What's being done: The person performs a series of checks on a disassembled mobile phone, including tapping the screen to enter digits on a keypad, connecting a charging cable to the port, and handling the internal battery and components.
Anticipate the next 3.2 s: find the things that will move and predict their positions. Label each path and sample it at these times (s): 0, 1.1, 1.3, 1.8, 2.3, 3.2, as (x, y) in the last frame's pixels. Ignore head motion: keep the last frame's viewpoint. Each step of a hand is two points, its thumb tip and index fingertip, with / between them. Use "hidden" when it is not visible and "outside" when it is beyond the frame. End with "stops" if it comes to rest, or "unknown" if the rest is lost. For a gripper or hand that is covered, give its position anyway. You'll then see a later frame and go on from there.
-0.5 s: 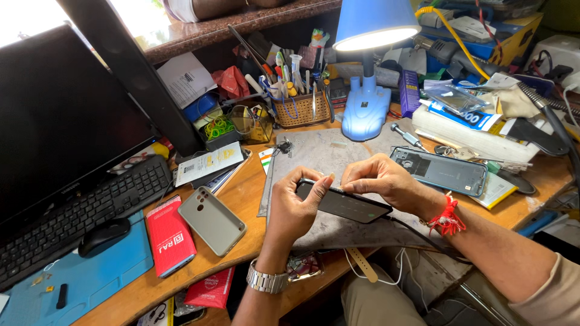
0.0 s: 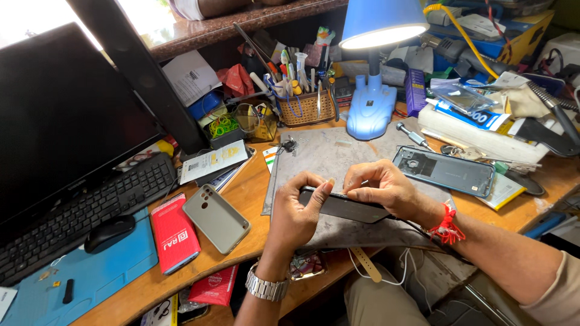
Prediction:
disassembled phone with exposed battery: (346, 206) (348, 209) (348, 209) (339, 208) (327, 192) (326, 196)
black charging cable: (415, 230) (415, 229) (416, 231) (428, 234) hidden hidden
left hand: (330, 184)/(325, 194) (335, 188)/(327, 195) (336, 190)/(327, 196) (325, 202)/(316, 192) (295, 195)/(313, 212) (303, 192)/(303, 205)
right hand: (351, 196)/(354, 202) (351, 199)/(362, 204) (352, 199)/(353, 204) (361, 232)/(328, 189) (343, 218)/(336, 174) (339, 225)/(319, 178)

